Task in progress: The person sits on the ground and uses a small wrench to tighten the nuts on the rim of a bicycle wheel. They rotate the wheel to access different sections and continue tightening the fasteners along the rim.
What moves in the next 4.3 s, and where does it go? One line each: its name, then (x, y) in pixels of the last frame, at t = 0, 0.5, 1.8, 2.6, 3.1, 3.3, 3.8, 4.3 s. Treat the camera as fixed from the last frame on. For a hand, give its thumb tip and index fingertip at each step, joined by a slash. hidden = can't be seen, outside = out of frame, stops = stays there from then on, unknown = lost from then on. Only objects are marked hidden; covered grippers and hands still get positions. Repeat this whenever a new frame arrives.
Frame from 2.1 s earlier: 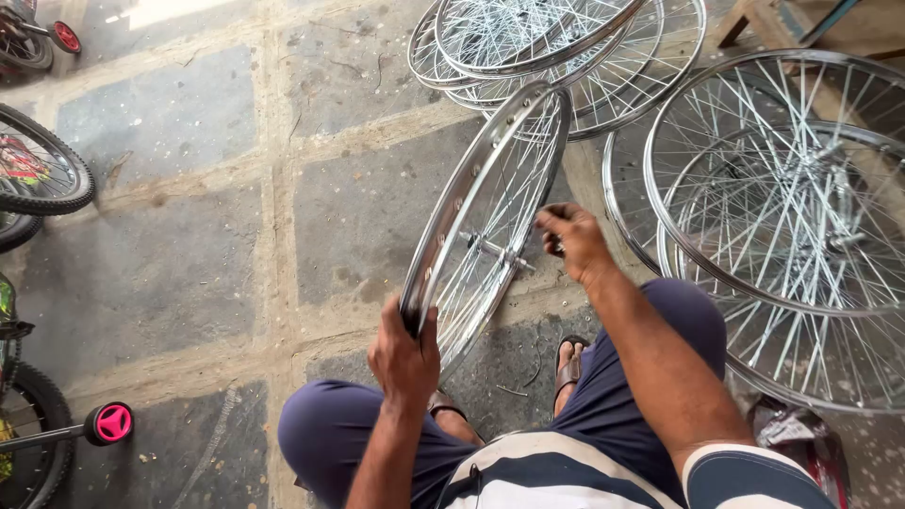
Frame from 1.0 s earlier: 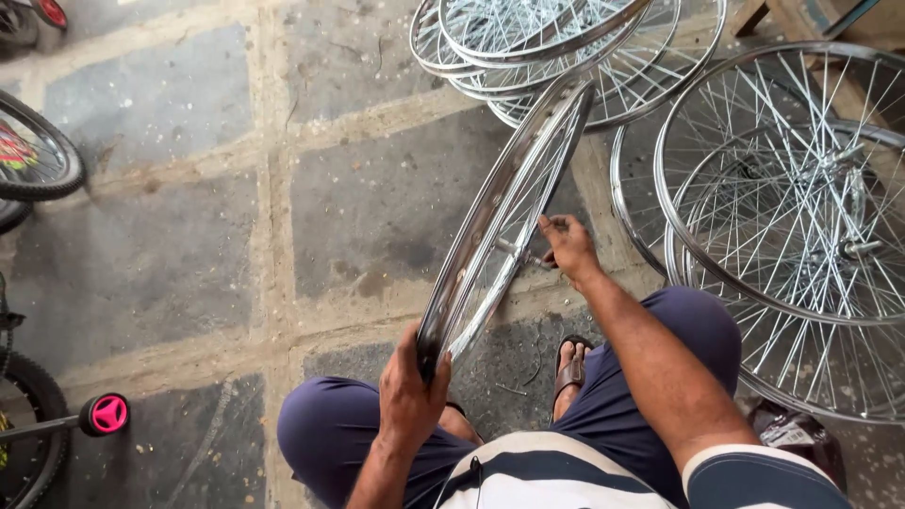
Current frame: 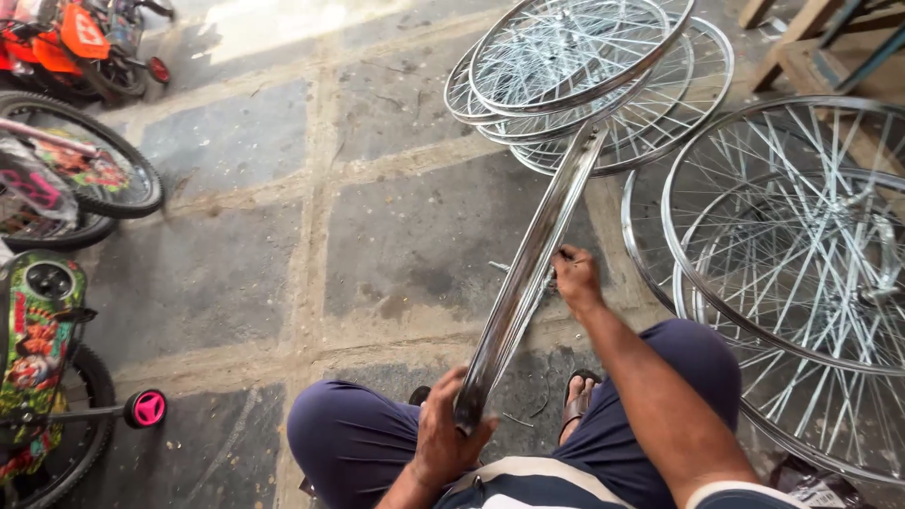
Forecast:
chrome spoked bicycle wheel: (532, 271) (506, 270) (488, 290) (476, 280) stops
small round metal spoke wrench: (564, 254) (535, 282) (484, 284) (458, 315) (465, 313) (468, 314) (470, 310) (458, 320)
left hand: (496, 413)/(466, 375) (476, 301)/(478, 290) (405, 309)/(425, 311) (435, 247)/(422, 198) (439, 244)/(420, 202) (437, 242)/(421, 203) (436, 242)/(422, 203) (445, 241)/(431, 203)
right hand: (549, 248)/(542, 252) (512, 287)/(522, 276) (490, 291)/(493, 280) (455, 334)/(457, 313) (461, 331)/(466, 310) (463, 331)/(469, 313) (471, 323)/(472, 307) (457, 337)/(463, 319)

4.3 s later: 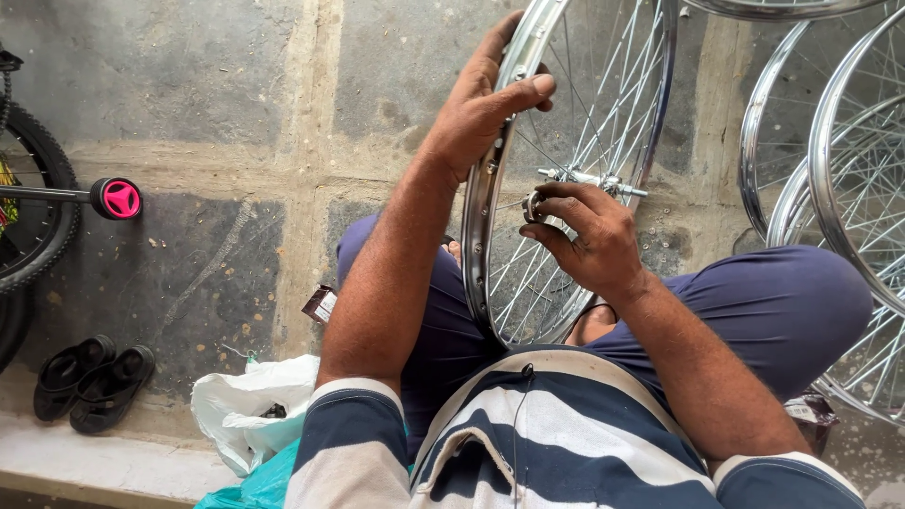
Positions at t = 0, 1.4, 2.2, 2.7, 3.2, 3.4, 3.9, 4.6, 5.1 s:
chrome spoked bicycle wheel: (571, 167) (565, 164) (565, 171) (569, 172) (588, 177) (586, 176) (601, 172) (585, 197) (598, 183)
small round metal spoke wrench: (533, 208) (568, 230) (565, 240) (572, 233) (591, 216) (581, 205) hidden hidden hidden
left hand: (547, 88)/(525, 13) (510, 46)/(583, 5) (521, 53)/(595, 15) (527, 64)/(586, 26) (585, 99)/(593, 113) (573, 94)/(587, 113) (588, 98)/(619, 123) (585, 100)/(632, 105) (593, 106)/(638, 118)
right hand: (526, 230)/(540, 208) (552, 229)/(551, 210) (562, 257)/(560, 246) (565, 242)/(557, 225) (582, 228)/(582, 207) (586, 222)/(572, 196) (587, 247)/(593, 202) (590, 251)/(587, 201) (591, 257)/(590, 237)

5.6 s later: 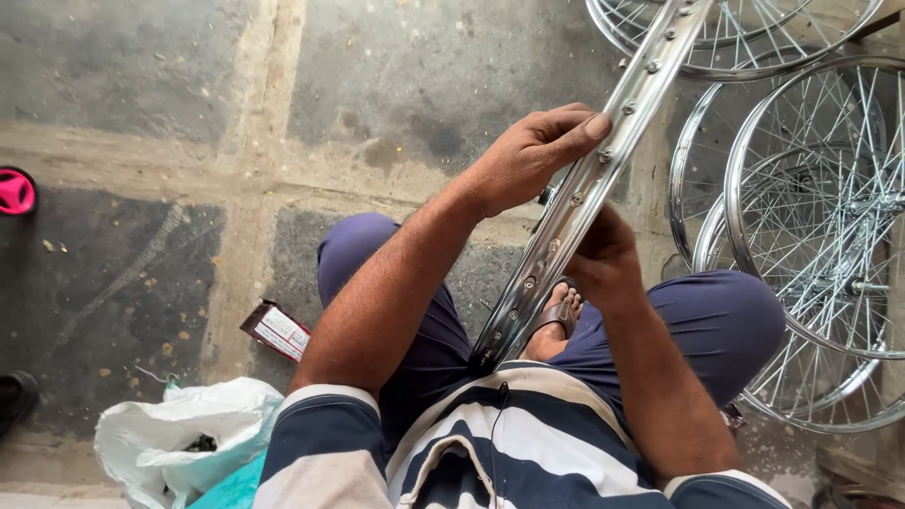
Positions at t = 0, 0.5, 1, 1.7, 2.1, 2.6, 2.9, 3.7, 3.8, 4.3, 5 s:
chrome spoked bicycle wheel: (584, 191) (572, 197) (575, 179) (571, 177) (574, 179) (578, 177) (580, 179) (580, 171) (575, 178) (580, 192) (562, 178)
small round metal spoke wrench: hidden (550, 244) (558, 219) (563, 243) (565, 247) hidden hidden (572, 236) (561, 234) (533, 244) (551, 242)
left hand: (591, 125)/(613, 138) (613, 66)/(625, 58) (594, 92)/(603, 87) (610, 92)/(612, 102) (614, 95)/(619, 103) (619, 98)/(624, 104) (624, 96)/(623, 110) (611, 89)/(615, 60) (604, 87)/(613, 58) (591, 97)/(599, 73) (603, 88)/(608, 60)
right hand: (571, 259)/(575, 210) (550, 252)/(547, 238) (554, 237)/(567, 216) (551, 257)/(558, 245) (550, 263)/(544, 217) (547, 264)/(551, 219) (544, 261)/(544, 223) (554, 251)/(556, 228) (551, 249)/(548, 230) (513, 255)/(508, 234) (543, 251)/(543, 214)

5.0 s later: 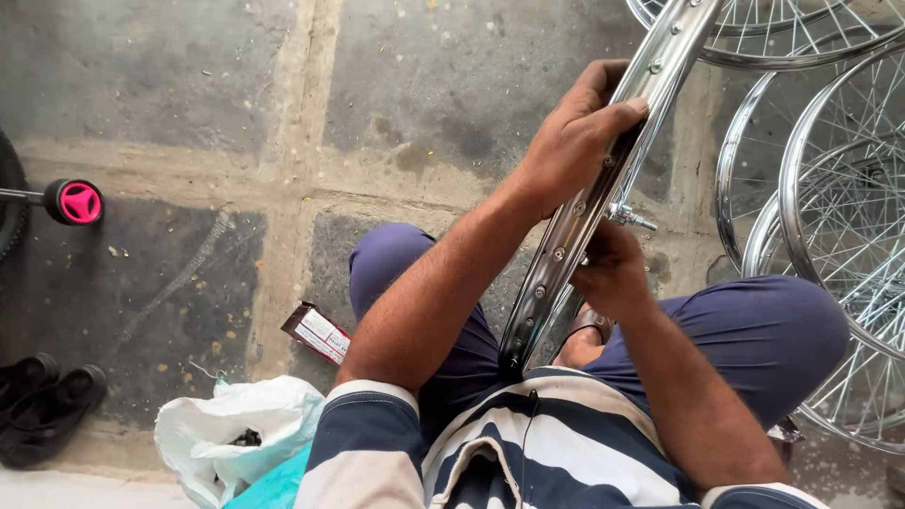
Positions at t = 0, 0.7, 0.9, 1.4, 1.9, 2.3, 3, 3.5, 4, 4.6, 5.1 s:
chrome spoked bicycle wheel: (594, 195) (603, 194) (602, 196) (600, 199) (611, 197) (614, 194) (604, 202) (607, 206) (618, 215) (617, 214) (612, 198)
small round metal spoke wrench: (584, 260) (588, 256) (583, 261) hidden hidden hidden hidden (610, 257) (601, 262) (590, 267) (603, 277)
left hand: (636, 103)/(642, 70) (636, 101)/(643, 71) (636, 103)/(642, 73) (644, 104)/(649, 76) (649, 103)/(654, 71) (662, 89)/(664, 56) (662, 79)/(644, 22) (640, 118)/(652, 116) (639, 131)/(645, 123) (646, 134)/(649, 122) (658, 117)/(655, 99)
right hand: (576, 270)/(576, 230) (589, 274)/(588, 254) (559, 264)/(557, 248) (581, 278)/(583, 266) (580, 266)/(587, 230) (601, 274)/(607, 221) (593, 263)/(587, 234) (590, 267)/(595, 243) (567, 278)/(591, 223) (570, 280)/(577, 243) (592, 285)/(590, 232)

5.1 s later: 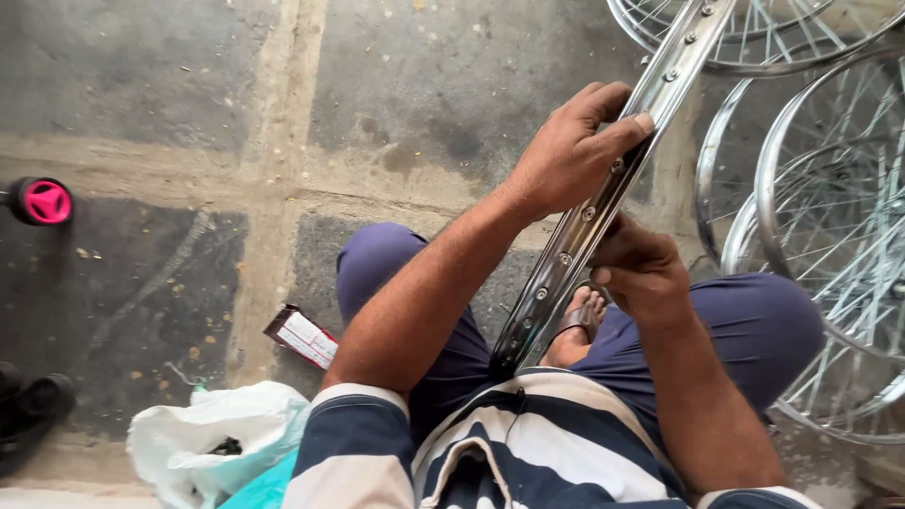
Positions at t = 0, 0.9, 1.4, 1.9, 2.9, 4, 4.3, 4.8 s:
chrome spoked bicycle wheel: (601, 195) (600, 207) (602, 191) (605, 198) (620, 196) (613, 203) (611, 199) (620, 196)
small round metal spoke wrench: (593, 273) (592, 255) (592, 246) (588, 270) hidden hidden (629, 231) (605, 240)
left hand: (645, 116)/(641, 99) (646, 99)/(647, 58) (636, 103)/(635, 113) (645, 113)/(641, 109) (654, 100)/(653, 116) (659, 105)/(654, 121) (642, 129)/(629, 169) (658, 127)/(654, 65)
right hand: (582, 281)/(580, 229) (591, 271)/(579, 243) (583, 259)/(585, 238) (582, 279)/(583, 246) (592, 277)/(598, 234) (592, 286)/(596, 263) (618, 254)/(631, 228) (600, 256)/(611, 221)

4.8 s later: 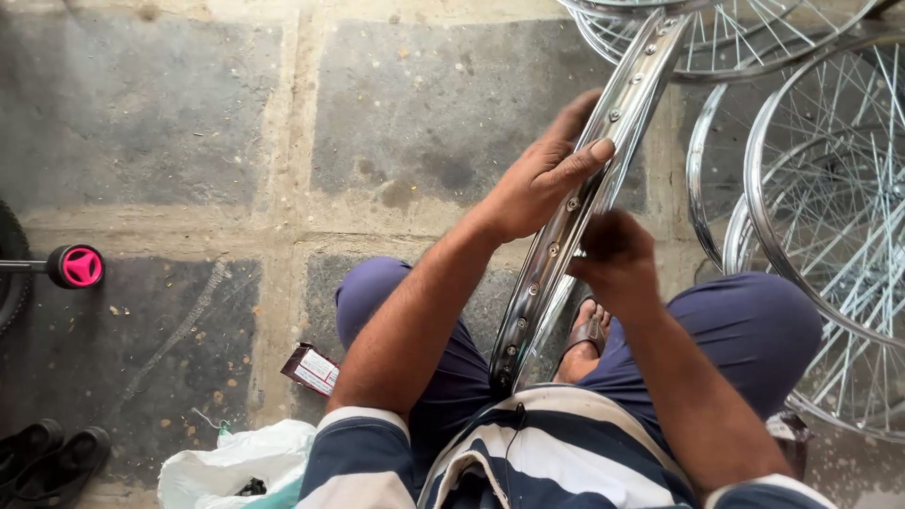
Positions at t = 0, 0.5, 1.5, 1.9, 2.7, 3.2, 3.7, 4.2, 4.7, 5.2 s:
chrome spoked bicycle wheel: (583, 209) (578, 215) (578, 215) (578, 216) (581, 215) (561, 225) (570, 208) (560, 222) (562, 225) (565, 232)
small round metal spoke wrench: (578, 252) (581, 254) hidden hidden hidden hidden (566, 255) (543, 267) (511, 259) hidden
left hand: (601, 145)/(596, 90) (599, 150)/(604, 113) (578, 141)/(608, 122) (576, 141)/(604, 147) (587, 146)/(611, 148) (601, 109)/(597, 54) (575, 140)/(586, 87) (578, 148)/(587, 104) (598, 126)/(579, 54) (604, 147)/(583, 57)
right hand: (575, 268)/(581, 234) (587, 257)/(580, 233) (561, 277)/(562, 245) (564, 295)/(558, 250) (576, 280)/(563, 251) (560, 268)/(550, 264) (556, 261)/(553, 242) (527, 281)/(527, 243) (504, 295)/(506, 253) (507, 298)/(511, 272)

